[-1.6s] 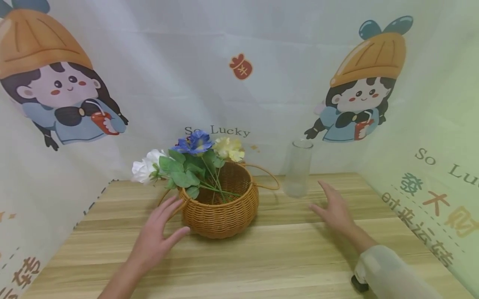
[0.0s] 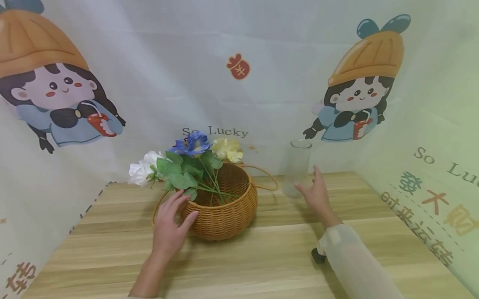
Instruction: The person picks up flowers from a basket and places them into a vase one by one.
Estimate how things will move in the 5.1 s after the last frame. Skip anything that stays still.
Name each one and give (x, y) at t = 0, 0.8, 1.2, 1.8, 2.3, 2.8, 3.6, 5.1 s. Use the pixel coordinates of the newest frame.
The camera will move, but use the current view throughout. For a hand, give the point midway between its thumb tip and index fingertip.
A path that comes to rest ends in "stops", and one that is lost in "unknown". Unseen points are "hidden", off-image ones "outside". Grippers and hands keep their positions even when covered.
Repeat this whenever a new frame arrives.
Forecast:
frosted glass vase: (297, 169) (297, 169) (298, 168) (296, 172) (293, 176) (293, 179) stops
right hand: (296, 172) (292, 167) (292, 165) (291, 168) (289, 171) (288, 173) (288, 175) (275, 170)

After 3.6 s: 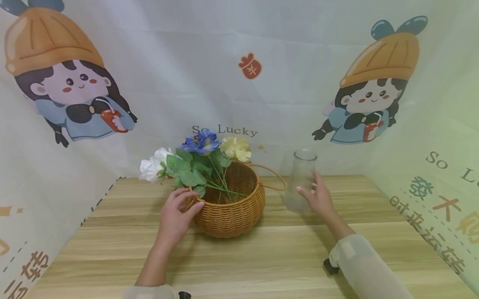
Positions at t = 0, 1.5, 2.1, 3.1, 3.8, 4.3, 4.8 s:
right hand: (295, 176) (283, 170) (254, 162) (226, 156) (216, 165) (212, 173) (214, 172)

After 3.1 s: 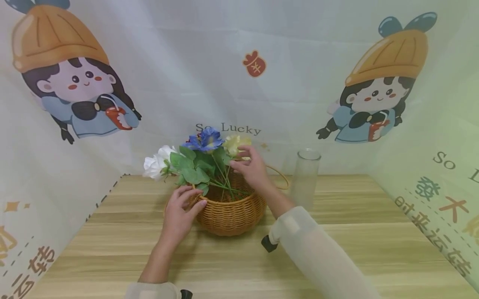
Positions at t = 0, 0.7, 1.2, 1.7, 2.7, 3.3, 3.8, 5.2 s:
blue iris flower: (205, 140) (205, 140) (205, 140) (209, 141) (232, 129) (254, 119) (296, 104) (381, 75)
right hand: (229, 154) (219, 163) (215, 171) (217, 170) (227, 162) (245, 153) (270, 139) (332, 110)

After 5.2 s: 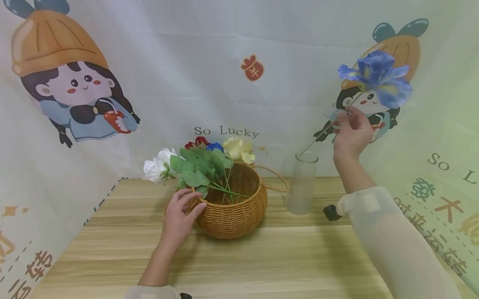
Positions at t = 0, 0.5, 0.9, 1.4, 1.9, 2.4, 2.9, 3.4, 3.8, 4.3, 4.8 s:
blue iris flower: (376, 79) (356, 94) (339, 103) (321, 109) (308, 115) (300, 118) (294, 139) stops
right hand: (329, 113) (319, 125) (313, 133) (303, 141) (296, 147) (293, 149) (299, 153) (302, 156) (301, 162) (292, 168) (273, 167)

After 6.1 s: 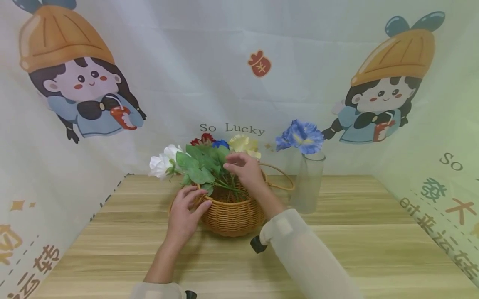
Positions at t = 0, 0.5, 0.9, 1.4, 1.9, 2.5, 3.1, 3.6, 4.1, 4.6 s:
white rose with leafy stem: (159, 165) (159, 165) (160, 165) (157, 171) (157, 175) (157, 176) (158, 164) (158, 148) (170, 121) (213, 76)
right hand: (220, 161) (215, 170) (212, 177) (212, 183) (212, 188) (215, 189) (216, 186) (214, 180) (218, 169) (231, 150)

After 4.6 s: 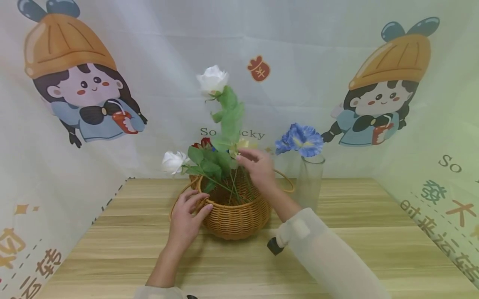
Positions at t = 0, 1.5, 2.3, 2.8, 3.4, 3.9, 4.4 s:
white rose with leafy stem: (213, 81) (310, 73) (393, 58) (436, 51) (420, 77) (401, 97) (401, 99)
right hand: (231, 154) (287, 152) (328, 130) (346, 117) (335, 131) (324, 144) (324, 145)

